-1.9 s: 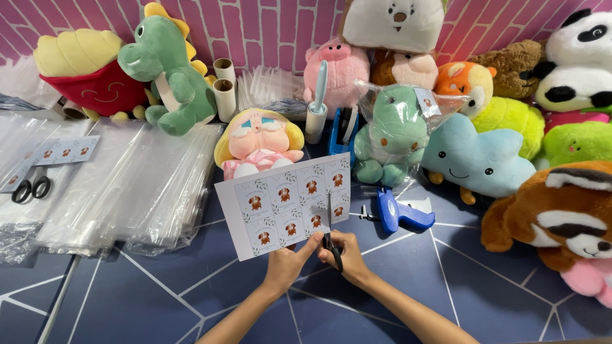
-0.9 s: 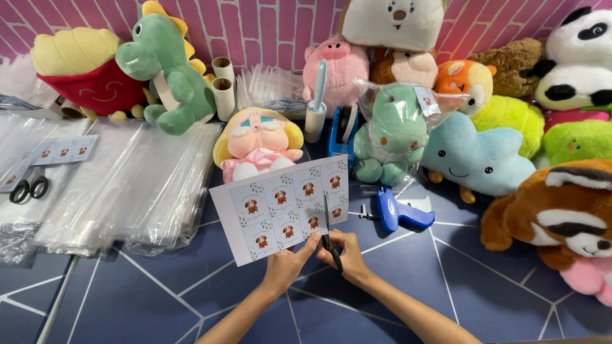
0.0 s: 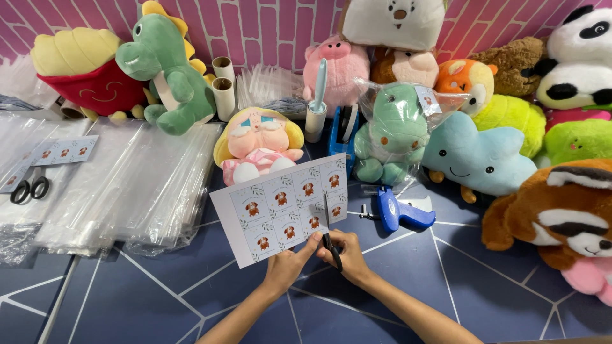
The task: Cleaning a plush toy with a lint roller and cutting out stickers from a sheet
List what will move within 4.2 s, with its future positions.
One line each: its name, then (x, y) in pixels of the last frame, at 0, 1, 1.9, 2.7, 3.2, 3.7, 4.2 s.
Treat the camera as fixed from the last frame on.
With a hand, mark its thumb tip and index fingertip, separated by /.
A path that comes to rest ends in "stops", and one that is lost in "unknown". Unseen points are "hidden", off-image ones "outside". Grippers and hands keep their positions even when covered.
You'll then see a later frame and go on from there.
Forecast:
sheet of bear stickers: (282, 209) (284, 211) (284, 211) (285, 212) (285, 211) (255, 191) (264, 194)
black-handled scissors: (328, 235) (329, 236) (330, 236) (331, 235) (331, 234) (316, 235) (364, 210)
left hand: (318, 239)/(309, 226) (319, 240)/(311, 227) (320, 241)/(309, 221) (320, 241)/(312, 227) (320, 241)/(309, 223) (292, 224)/(295, 228) (286, 222)/(283, 246)
right hand: (315, 254)/(324, 257) (315, 254)/(324, 259) (316, 253)/(326, 259) (316, 252)/(325, 258) (316, 252)/(324, 259) (304, 260)/(317, 261) (350, 222)/(335, 216)

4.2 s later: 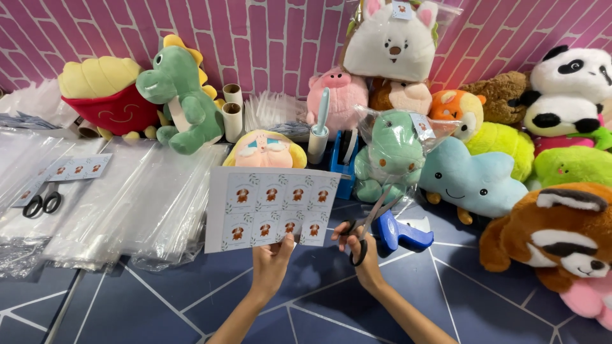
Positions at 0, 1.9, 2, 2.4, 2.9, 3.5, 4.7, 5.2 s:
sheet of bear stickers: (271, 209) (331, 188) (331, 189) (343, 176) (337, 178) (314, 176) (303, 174) (303, 178)
black-handled scissors: (365, 226) (369, 218) (370, 218) (384, 216) (387, 212) (375, 220) (328, 245) (327, 246)
right hand: (352, 237)/(337, 232) (345, 223)/(347, 213) (348, 224)/(346, 221) (360, 216)/(358, 211) (359, 217)/(357, 211) (353, 230)/(348, 230) (315, 263)/(313, 249) (316, 262)/(318, 256)

